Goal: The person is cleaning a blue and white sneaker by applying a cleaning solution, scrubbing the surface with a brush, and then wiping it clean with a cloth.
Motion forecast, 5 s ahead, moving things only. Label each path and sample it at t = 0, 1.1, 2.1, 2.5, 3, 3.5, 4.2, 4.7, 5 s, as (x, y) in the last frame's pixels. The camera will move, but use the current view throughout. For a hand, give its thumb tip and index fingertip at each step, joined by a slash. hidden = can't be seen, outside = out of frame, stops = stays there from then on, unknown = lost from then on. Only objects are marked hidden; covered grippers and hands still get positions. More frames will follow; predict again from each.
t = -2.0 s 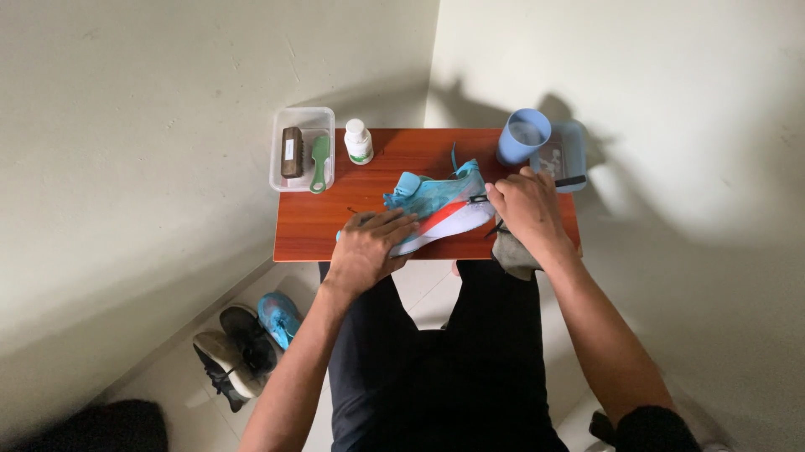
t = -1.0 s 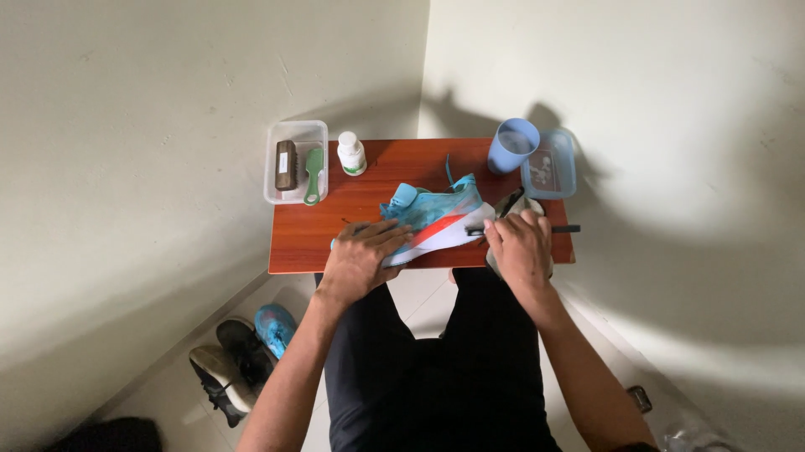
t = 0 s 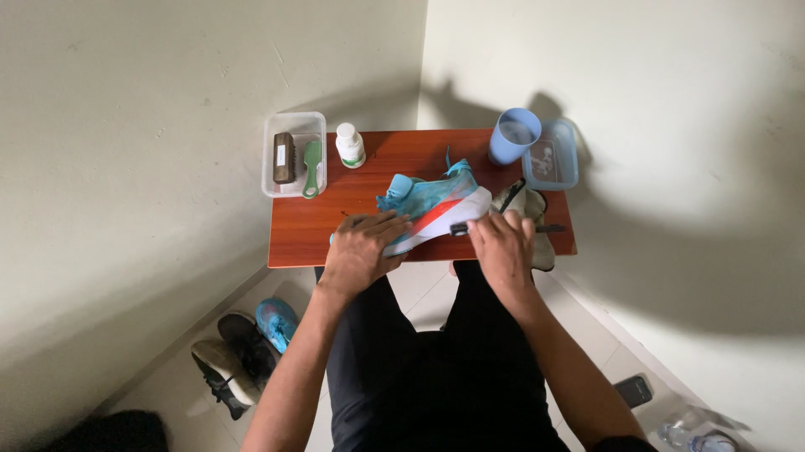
black long-handled brush: (507, 229) (522, 220) (520, 189) (520, 189) (528, 197) (525, 213) (508, 222) (513, 217) (492, 222)
right hand: (465, 221)/(481, 234) (491, 205)/(508, 230) (479, 184)/(498, 200) (483, 184)/(500, 203) (490, 190)/(507, 209) (493, 203)/(512, 225) (471, 218)/(489, 231) (467, 216)/(487, 226) (448, 224)/(468, 233)

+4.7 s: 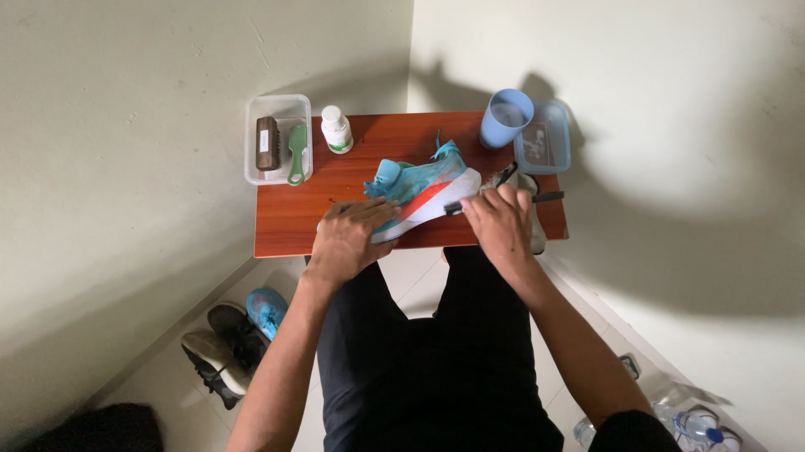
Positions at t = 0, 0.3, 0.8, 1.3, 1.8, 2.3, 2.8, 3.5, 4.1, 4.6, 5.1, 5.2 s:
black long-handled brush: (504, 202) (483, 207) (485, 195) (484, 182) (481, 184) (496, 191) (513, 194) (498, 209) (483, 207) (493, 202) (497, 200) (518, 192)
right hand: (457, 202)/(478, 211) (438, 209)/(458, 219) (445, 195)/(464, 206) (442, 181)/(460, 195) (438, 184)/(457, 197) (455, 191)/(474, 206) (478, 183)/(492, 205) (458, 204)/(477, 217) (441, 201)/(460, 215) (454, 198)/(474, 215) (461, 195)/(477, 212) (484, 182)/(499, 203)

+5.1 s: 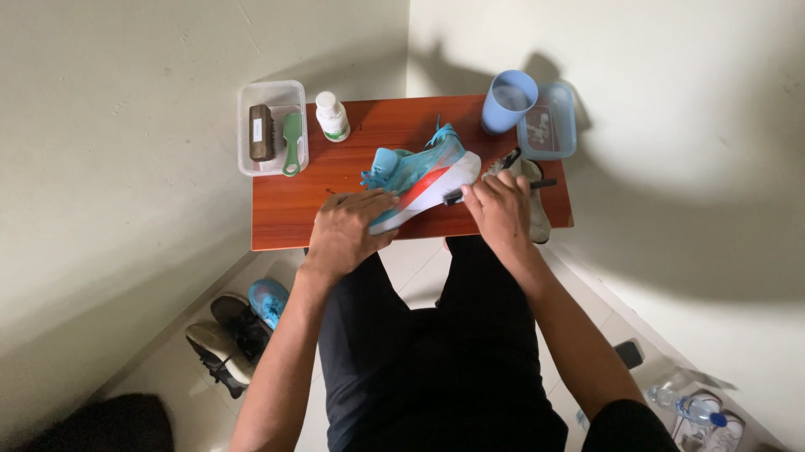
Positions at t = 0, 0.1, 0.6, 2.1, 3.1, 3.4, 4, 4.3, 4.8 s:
black long-handled brush: (501, 190) (523, 181) (525, 176) (515, 160) (494, 172) (521, 167) (511, 184) (518, 183) (503, 192)
right hand: (463, 185)/(479, 202) (487, 171)/(503, 193) (491, 169)/(508, 187) (474, 156)/(497, 174) (452, 174)/(478, 193) (482, 160)/(506, 182) (477, 177)/(498, 199) (484, 175)/(503, 197) (465, 187)/(486, 207)

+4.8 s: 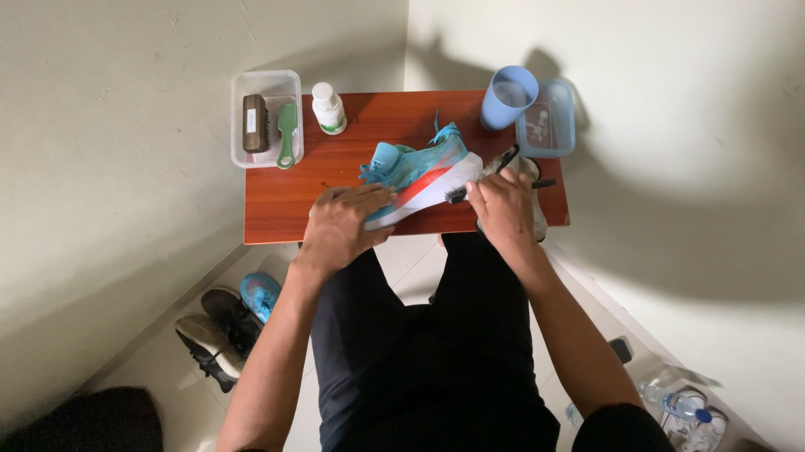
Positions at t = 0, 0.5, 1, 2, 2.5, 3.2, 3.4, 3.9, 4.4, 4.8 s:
black long-handled brush: (501, 188) (499, 185) (502, 185) (514, 177) (530, 149) (539, 112) (550, 101) stops
olive cloth with black trim: (516, 196) (516, 196) (516, 196) (516, 196) (516, 196) (524, 198) (518, 207) (512, 185) (521, 176) (506, 187)
left hand: (394, 231)/(393, 201) (393, 232)/(393, 200) (395, 231)/(393, 198) (398, 192)/(384, 166) (417, 172)/(406, 150) (521, 199)/(525, 190) (506, 206)/(517, 197) (488, 200)/(503, 192) (489, 175)/(498, 169) (389, 178)/(373, 139)
right hand: (463, 183)/(483, 204) (460, 181)/(479, 199) (463, 177)/(483, 200) (516, 180)/(518, 172) (533, 156)/(535, 140) (527, 110)/(522, 102) (531, 99)/(520, 80) (522, 186)/(516, 173) (484, 196)/(482, 183) (515, 160)/(509, 163)

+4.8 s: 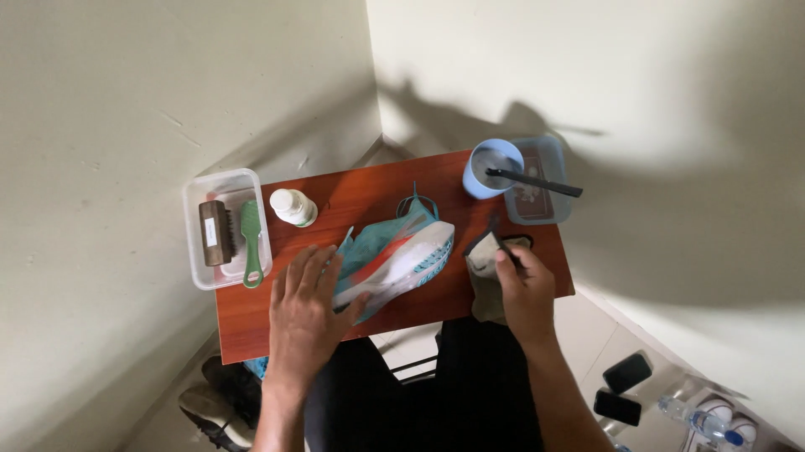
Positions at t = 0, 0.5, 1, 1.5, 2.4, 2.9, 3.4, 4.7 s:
olive cloth with black trim: (496, 274) (498, 267) (485, 270) (458, 281) (450, 292) (474, 290) (473, 295) (466, 267)
left hand: (363, 295)/(339, 257) (374, 339)/(373, 305) (380, 338)/(374, 306) (381, 331)/(371, 303) (379, 331)/(373, 300) (378, 338)/(375, 306) (379, 336)/(376, 307) (393, 317)/(370, 292)
right hand: (501, 254)/(496, 250) (478, 237)/(480, 221) (436, 274)/(431, 252) (403, 306)/(396, 288) (412, 331)/(399, 320) (488, 276)/(488, 268) (401, 273)/(405, 277) (466, 310)/(479, 269)

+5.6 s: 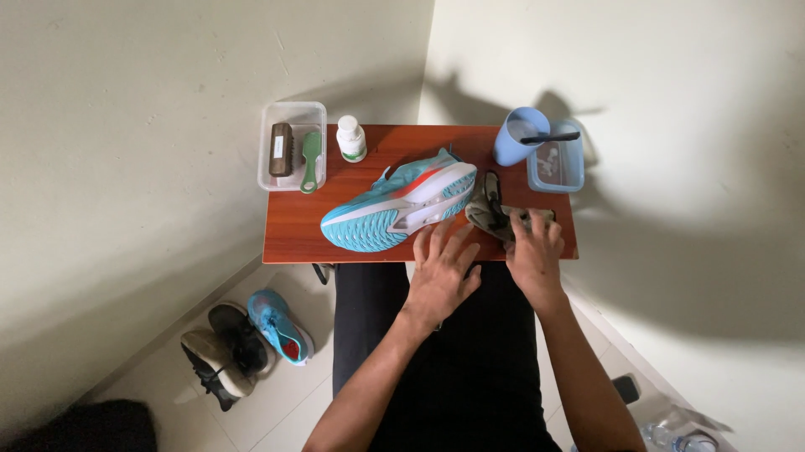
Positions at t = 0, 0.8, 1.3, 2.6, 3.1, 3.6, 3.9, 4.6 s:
black long-handled brush: (550, 138) (550, 138) (550, 138) (560, 153) (563, 150) (582, 177) (583, 170) (572, 181)
olive cloth with black trim: (498, 212) (499, 213) (496, 216) (526, 224) stops
left hand: (480, 268)/(475, 247) (486, 268)/(482, 248) (493, 265)/(489, 243) (528, 172)/(530, 144) (527, 174)/(530, 144) (551, 192)/(559, 174) (546, 206)/(550, 184) (545, 207)/(550, 185)
right hand: (514, 246)/(514, 214) (511, 234)/(513, 234) (515, 232)/(513, 223) (577, 178)/(582, 180) (579, 181)/(580, 165) (593, 204)/(589, 200) (588, 195)/(590, 187) (589, 207)/(572, 199)

